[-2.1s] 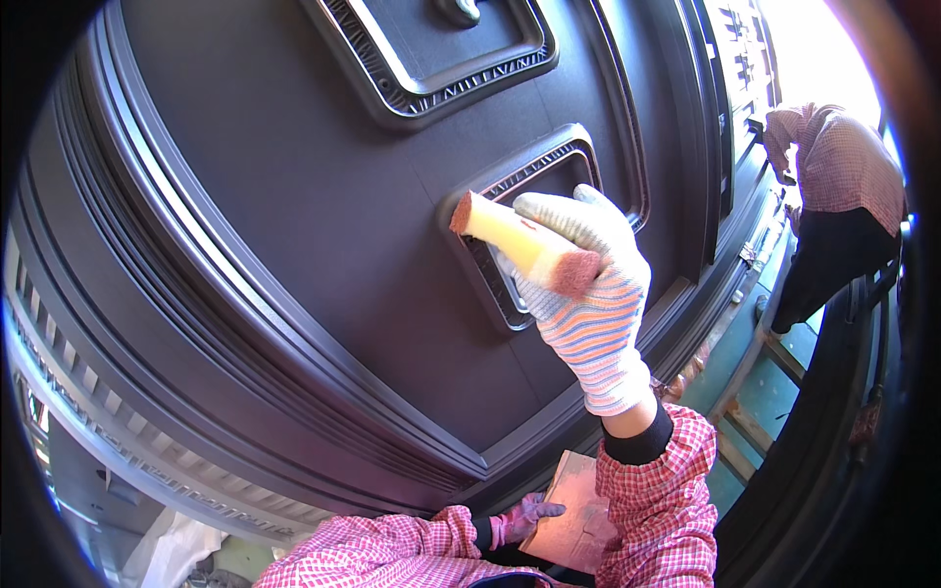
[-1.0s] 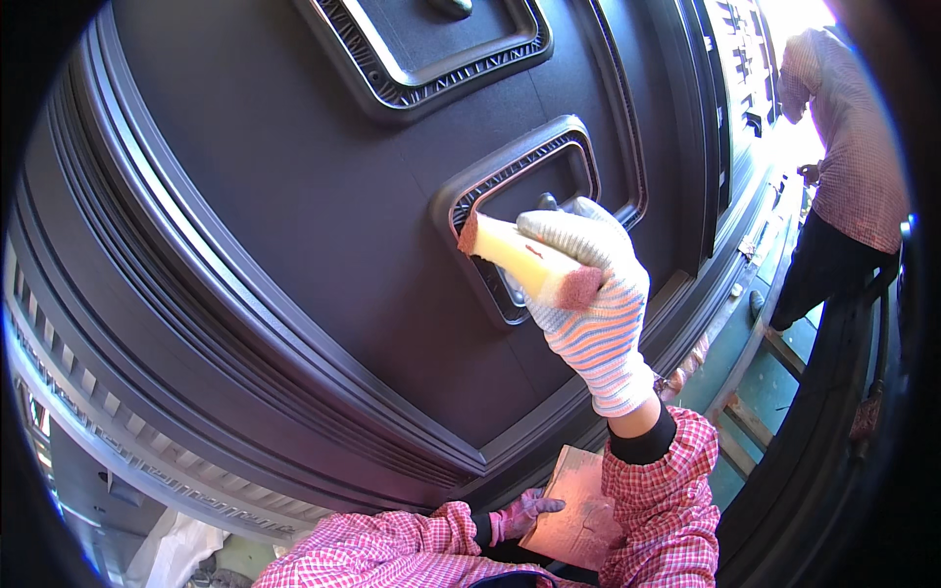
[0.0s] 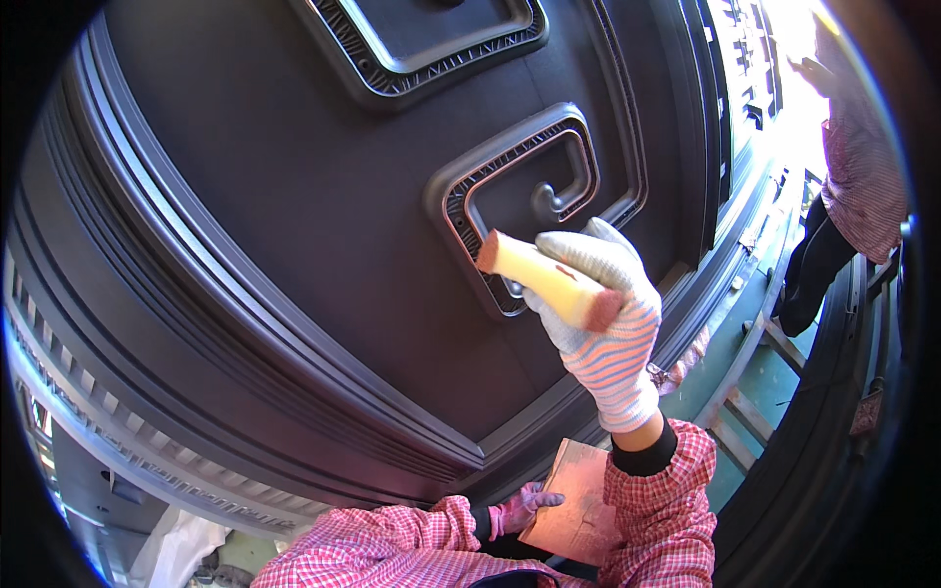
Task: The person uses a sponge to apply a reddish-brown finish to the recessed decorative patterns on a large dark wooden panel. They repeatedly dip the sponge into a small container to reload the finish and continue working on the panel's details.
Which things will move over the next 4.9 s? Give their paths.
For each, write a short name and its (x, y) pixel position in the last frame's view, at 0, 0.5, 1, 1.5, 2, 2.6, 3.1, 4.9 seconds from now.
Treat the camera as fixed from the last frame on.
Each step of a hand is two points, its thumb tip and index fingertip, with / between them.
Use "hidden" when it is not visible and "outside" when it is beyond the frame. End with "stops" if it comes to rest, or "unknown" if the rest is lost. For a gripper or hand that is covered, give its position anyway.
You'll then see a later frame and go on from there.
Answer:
yellow sponge with reddish-brown ends: (548, 281) (550, 304) (567, 362) (649, 444) (684, 485) (697, 490) (709, 481) (681, 475)
copper-stained cardboard palette: (575, 503) (573, 502) (563, 511) (567, 500) (573, 491) (564, 482) (575, 475) (561, 495)
left hand: (562, 498)/(569, 496) (559, 495)/(570, 493) (548, 502)/(561, 492) (543, 496)/(557, 481) (539, 486)/(553, 475) (530, 480)/(545, 473) (537, 465)/(556, 466) (526, 490)/(542, 482)
right hand: (535, 289)/(546, 254) (538, 312)/(551, 280) (557, 372)/(573, 345) (629, 454)/(655, 427) (666, 498)/(686, 471) (680, 501)/(697, 477) (694, 492)/(715, 463) (673, 483)/(684, 464)

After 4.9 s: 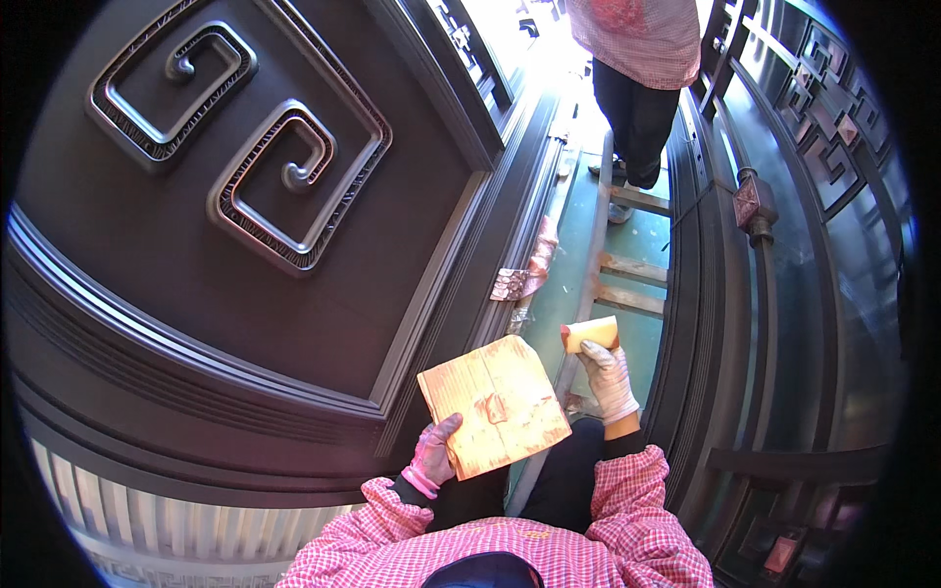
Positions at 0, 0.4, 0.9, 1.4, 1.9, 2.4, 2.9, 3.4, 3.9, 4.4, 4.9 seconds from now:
yellow sponge with reddish-brown ends: (591, 334) (589, 348) (558, 306) (484, 234) (467, 252) (497, 275) (553, 258) (557, 333) (517, 394) (489, 287) (344, 241)
right hand: (587, 344)/(589, 324) (577, 361)/(584, 337) (549, 326)/(546, 286) (486, 252)/(464, 225) (468, 265)/(447, 246) (501, 287)/(485, 261) (550, 272)/(542, 248) (550, 352)/(550, 327) (533, 398)/(519, 381) (477, 305)/(475, 274) (338, 260)/(337, 225)

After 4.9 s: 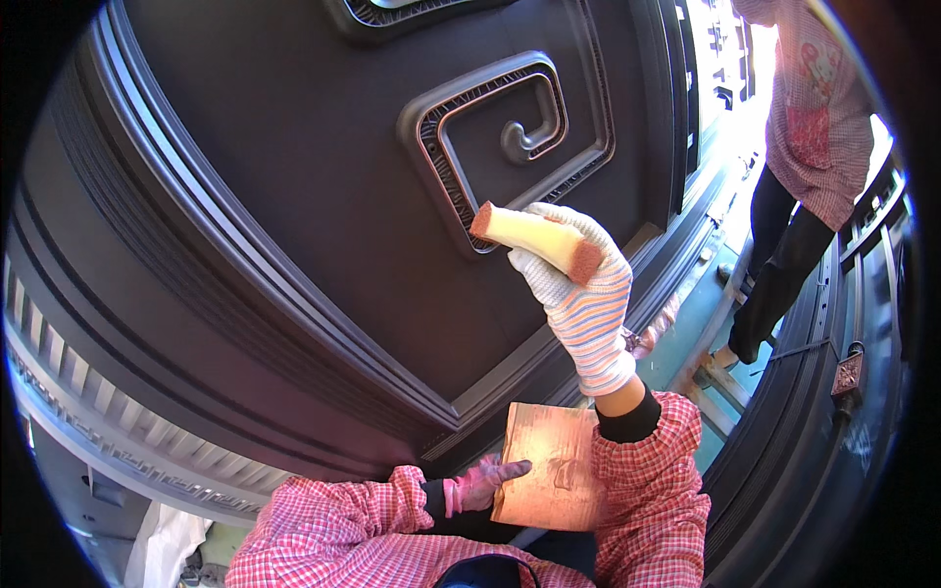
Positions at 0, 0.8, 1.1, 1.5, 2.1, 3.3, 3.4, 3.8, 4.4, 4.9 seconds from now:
yellow sponge with reddish-brown ends: (535, 240) (517, 233) (536, 253) (523, 245) (525, 267) (532, 264) (539, 257) (541, 255) (584, 224) (565, 234)
right hand: (516, 257)/(537, 217) (497, 253)/(522, 212) (513, 268)/(537, 230) (502, 265)/(526, 228) (508, 280)/(527, 248) (522, 274)/(535, 240) (529, 266)/(541, 233) (530, 264)/(543, 231) (564, 235)/(585, 206) (552, 241)/(570, 211)

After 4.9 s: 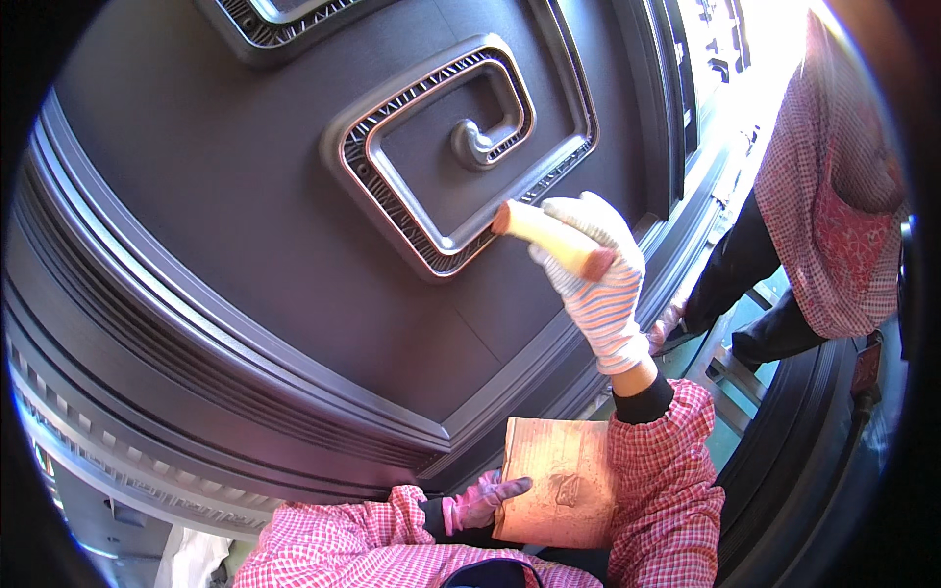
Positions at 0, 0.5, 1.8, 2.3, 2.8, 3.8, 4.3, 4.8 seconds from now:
yellow sponge with reddish-brown ends: (554, 240) (630, 177) (583, 237) (607, 217) (613, 245) (639, 491) (624, 485) (674, 379)
copper-stained cardboard palette: (560, 484) (559, 479) hidden (554, 479) (561, 477) (577, 474) (569, 471) (544, 477)
right hand: (540, 248)/(558, 212) (604, 199)/(632, 169) (550, 260)/(584, 222) (578, 236)/(608, 203) (580, 261)/(609, 224) (622, 502)/(641, 471) (620, 496)/(630, 467) (654, 394)/(680, 360)

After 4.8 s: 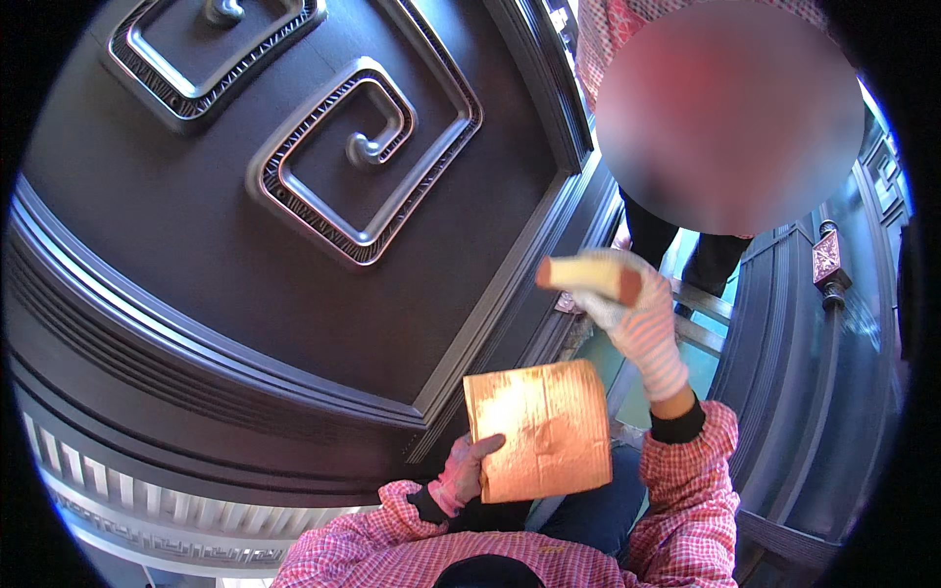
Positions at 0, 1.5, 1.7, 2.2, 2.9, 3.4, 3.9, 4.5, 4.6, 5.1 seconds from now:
yellow sponge with reddish-brown ends: (588, 276) (488, 159) (497, 159) (464, 189) (469, 193) (477, 172) (504, 144) (503, 146) (495, 149) (486, 181)
copper-stained cardboard palette: (538, 431) (528, 452) stops
left hand: (500, 439)/(510, 425) (492, 455)/(503, 443) stops
right hand: (574, 295)/(587, 260) (471, 178)/(485, 150) (484, 175)/(495, 150) (458, 200)/(467, 173) (458, 208)/(471, 177) (459, 192)/(476, 165) (486, 158)/(505, 140) (482, 161)/(501, 140) (476, 165)/(495, 142) (465, 201)/(479, 179)

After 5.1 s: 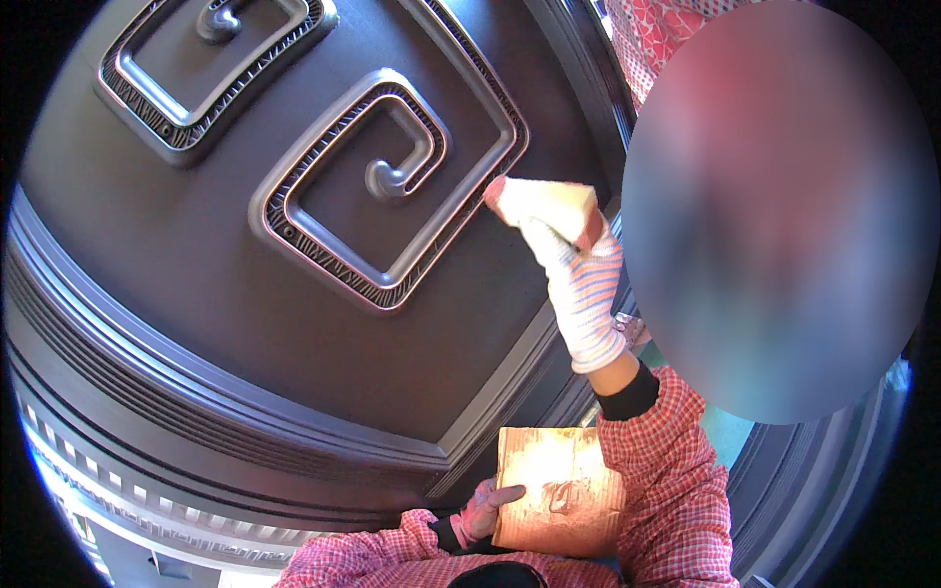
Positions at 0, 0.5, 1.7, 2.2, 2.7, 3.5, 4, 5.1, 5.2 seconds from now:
yellow sponge with reddish-brown ends: (545, 207) (461, 302) (439, 334) (478, 283) (437, 273) (360, 217) (365, 214) (429, 263) (407, 244)
copper-stained cardboard palette: (559, 491) (560, 492) (559, 490) (560, 485) (560, 486) (565, 483) (569, 483) stops
left hand: (521, 490)/(538, 475) (522, 491)/(537, 475) (526, 488)/(542, 470) (528, 485)/(544, 471) (533, 483)/(547, 467) (540, 482)/(553, 466) (542, 482)/(556, 465) stops
right hand: (520, 230)/(536, 202) (453, 318)/(474, 271) (432, 351)/(449, 307) (456, 305)/(480, 265) (416, 303)/(436, 247) (341, 255)/(358, 195) (349, 250)/(361, 191) (408, 294)/(421, 240) (393, 281)/(404, 226)

